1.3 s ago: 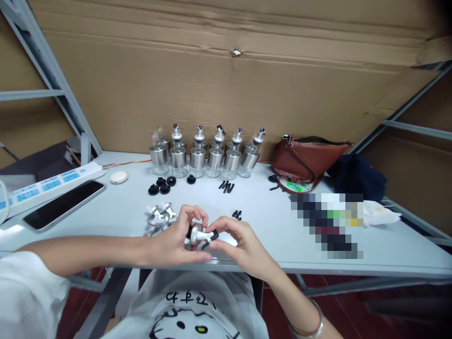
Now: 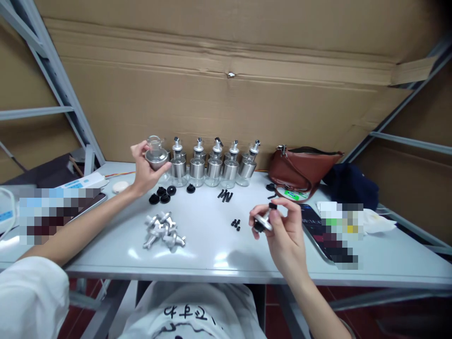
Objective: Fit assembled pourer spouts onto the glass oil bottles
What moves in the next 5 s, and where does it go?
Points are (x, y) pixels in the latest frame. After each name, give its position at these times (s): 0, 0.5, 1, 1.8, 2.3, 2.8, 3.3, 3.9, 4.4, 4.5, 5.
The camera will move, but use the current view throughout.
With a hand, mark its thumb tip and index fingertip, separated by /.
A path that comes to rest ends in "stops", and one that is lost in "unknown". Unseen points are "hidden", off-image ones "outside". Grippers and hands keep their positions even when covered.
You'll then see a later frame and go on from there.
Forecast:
silver pourer spout with black lever: (265, 220) (242, 206) (212, 204) (212, 202) (217, 206) (185, 148) (156, 142) stops
glass oil bottle with steel sleeve: (158, 160) (205, 232) (204, 234) (207, 234) (206, 241) (190, 188) (161, 168) stops
small black spout cap: hidden hidden hidden hidden hidden (223, 237) (223, 237) (223, 232) (250, 220) (249, 222) (240, 226)
left hand: (172, 165)/(147, 143) (212, 251)/(203, 226) (210, 255)/(201, 232) (208, 257)/(208, 232) (208, 256)/(217, 232) (192, 202)/(178, 182) (166, 168)/(152, 155) (166, 163)/(153, 154) (205, 290)/(218, 292) (206, 281)/(220, 278) (205, 276)/(217, 273)
right hand: (272, 209)/(269, 206) (244, 211)/(235, 204) (213, 212)/(202, 198) (200, 225)/(203, 206) (207, 220)/(207, 216) (305, 217)/(299, 197) (236, 229)/(229, 224) (227, 231)/(224, 232) (253, 223)/(246, 217) (251, 224)/(244, 218) (245, 229)/(237, 225)

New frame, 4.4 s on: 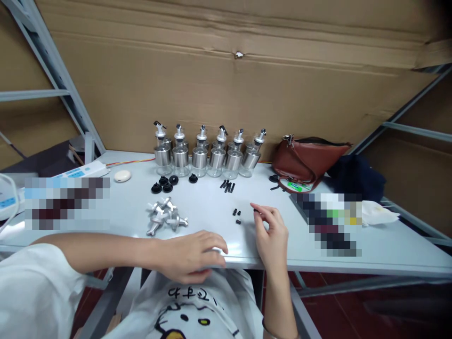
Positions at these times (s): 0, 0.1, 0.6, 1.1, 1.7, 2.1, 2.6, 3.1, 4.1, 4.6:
silver pourer spout: (179, 222) (179, 222) (179, 222) (179, 222) (179, 222) (179, 222) (209, 211) (212, 209) stops
round black stopper: hidden hidden hidden hidden hidden hidden (166, 187) (168, 187) (205, 199) (206, 200)
small black spout cap: (255, 210) (253, 212) (243, 216) stops
left hand: (208, 274)/(222, 276) (209, 266)/(223, 264) (209, 262)/(220, 260) (208, 262)/(217, 260) (209, 262)/(220, 258) (198, 285)/(196, 288) (194, 222)/(191, 233) (173, 176)/(171, 180) (202, 202)/(202, 198) (204, 203)/(204, 198)
right hand: (257, 212)/(249, 206) (254, 213)/(247, 208) (248, 218)/(240, 215) (240, 222)/(238, 221) (247, 219)/(247, 211) (187, 226)/(186, 218) (216, 212)/(212, 205) (217, 212)/(215, 206) (217, 214)/(219, 213) (217, 214)/(220, 212)

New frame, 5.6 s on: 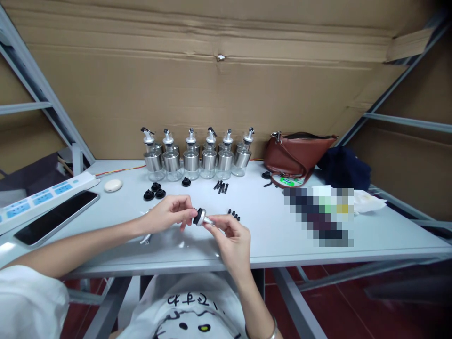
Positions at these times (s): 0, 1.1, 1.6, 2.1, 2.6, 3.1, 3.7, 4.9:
silver pourer spout: (203, 218) (204, 229) (200, 230) (199, 233) (196, 244) (197, 243) (201, 232) (196, 233)
round black stopper: (198, 217) (199, 235) (194, 236) (193, 238) (186, 246) (186, 244) (199, 227) (196, 236)
small black spout cap: (239, 218) (225, 220) (211, 225) (211, 228) (209, 245) (209, 242) hidden hidden
left hand: (200, 213)/(189, 220) (205, 244)/(199, 231) (199, 242)/(197, 230) (197, 247)/(195, 234) (192, 255)/(190, 239) (198, 252)/(194, 236) (195, 235)/(206, 219) (197, 247)/(198, 232)
right hand: (206, 223)/(207, 219) (228, 223)/(225, 223) (214, 228)/(209, 225) (213, 230)/(207, 225) (203, 250)/(197, 227) (205, 243)/(201, 238) (210, 229)/(207, 236) (200, 247)/(198, 235)

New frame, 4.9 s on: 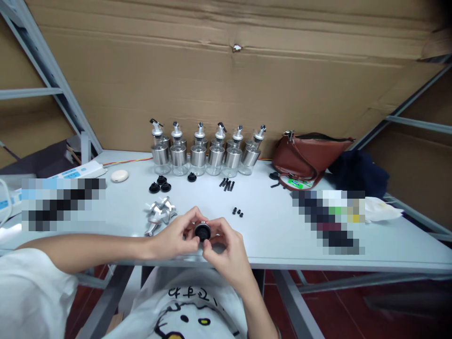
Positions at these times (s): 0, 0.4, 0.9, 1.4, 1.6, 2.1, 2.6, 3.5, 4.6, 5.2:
silver pourer spout: (203, 229) (202, 238) (207, 219) (210, 218) (208, 215) (199, 221) (200, 216) (200, 226) stops
round black stopper: (203, 233) (202, 234) (207, 228) (209, 224) (207, 223) (193, 224) (192, 219) (191, 226) stops
black spout lever: (232, 186) (232, 186) (232, 186) (232, 186) (232, 186) (232, 186) (232, 192) (208, 226) stops
small black spout cap: hidden hidden hidden hidden (211, 206) (206, 210) (207, 209) (210, 220) hidden hidden
left hand: (203, 243)/(204, 229) (201, 245)/(202, 235) (202, 234)/(203, 222) (205, 230)/(215, 219) (206, 228)/(207, 217) (193, 236)/(201, 221) (205, 226)/(203, 212) (210, 239)/(210, 219) (211, 236)/(200, 224) (211, 243)/(201, 226)
right hand: (206, 244)/(204, 232) (206, 245)/(205, 238) (208, 239)/(211, 225) (211, 231)/(213, 222) (217, 229)/(214, 216) (243, 181)/(235, 180) (237, 190)/(235, 192) (211, 224)/(213, 222) (213, 227)/(206, 218) (212, 227)/(205, 217)

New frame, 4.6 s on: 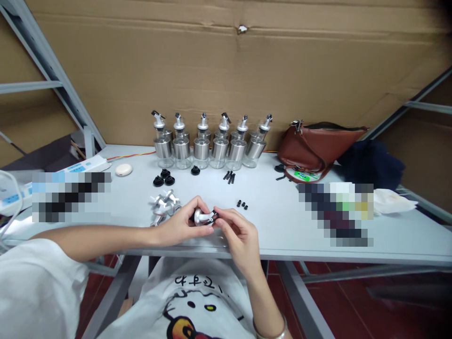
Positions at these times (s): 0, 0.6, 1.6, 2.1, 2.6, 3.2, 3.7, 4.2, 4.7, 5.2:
silver pourer spout: (203, 218) (203, 220) (202, 222) (208, 222) (230, 211) (246, 233) (247, 241) (250, 234) (248, 232) (247, 231)
round black stopper: (194, 218) (194, 220) (193, 222) (200, 218) (220, 210) hidden hidden hidden hidden hidden
black spout lever: (213, 218) (213, 221) (212, 220) (215, 229) (241, 212) (249, 224) (253, 233) (258, 226) stops
left hand: (215, 228)/(204, 216) (215, 235)/(205, 218) (211, 228)/(201, 218) (214, 239)/(208, 211) (210, 224)/(211, 215) (211, 224)/(212, 219) (211, 241)/(217, 238) (147, 115)/(137, 95) (156, 125)/(168, 131) (144, 113)/(170, 130)
right hand: (217, 219)/(210, 211) (216, 219)/(209, 209) (211, 224)/(208, 216) (215, 231)/(219, 222) (244, 208)/(239, 210) (251, 208)/(236, 211) (260, 212)/(236, 232) (269, 208)/(242, 224) (269, 207)/(243, 221) (268, 209)/(241, 221)

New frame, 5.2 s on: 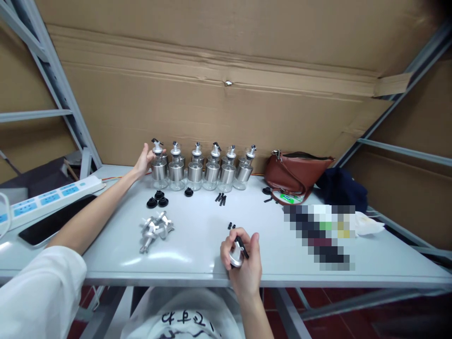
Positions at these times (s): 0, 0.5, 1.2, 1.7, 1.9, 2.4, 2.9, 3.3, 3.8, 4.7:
glass oil bottle with steel sleeve: (151, 160) (120, 127) (208, 221) (206, 235) (207, 239) (207, 238) (206, 237) (208, 239) stops
silver pourer spout: (237, 253) (239, 257) (256, 236) (251, 239) (257, 223) (219, 202) (221, 207) (221, 208) (216, 208) (213, 217)
round black stopper: hidden hidden (249, 237) (245, 246) (252, 232) (213, 210) (214, 215) (216, 216) (213, 218) (210, 228)
black spout lever: (242, 247) (246, 252) (268, 231) (257, 226) (263, 212) (227, 192) (231, 197) (229, 196) (221, 195) (218, 205)
left hand: (146, 140)/(167, 154) (125, 117)/(125, 110) (215, 218)/(221, 210) (218, 256)/(205, 219) (220, 264)/(215, 218) (220, 255)/(225, 226) (220, 260)/(224, 213) (220, 265)/(224, 227) (217, 260)/(225, 243) (217, 270)/(225, 233)
right hand: (254, 231)/(231, 243) (255, 246)/(235, 247) (258, 240)/(269, 234) (251, 240)/(254, 230) (249, 227)/(257, 220) (201, 223)/(208, 202) (203, 221)/(211, 206) (202, 222)/(207, 205) (199, 232)/(202, 212) (204, 232)/(200, 222)

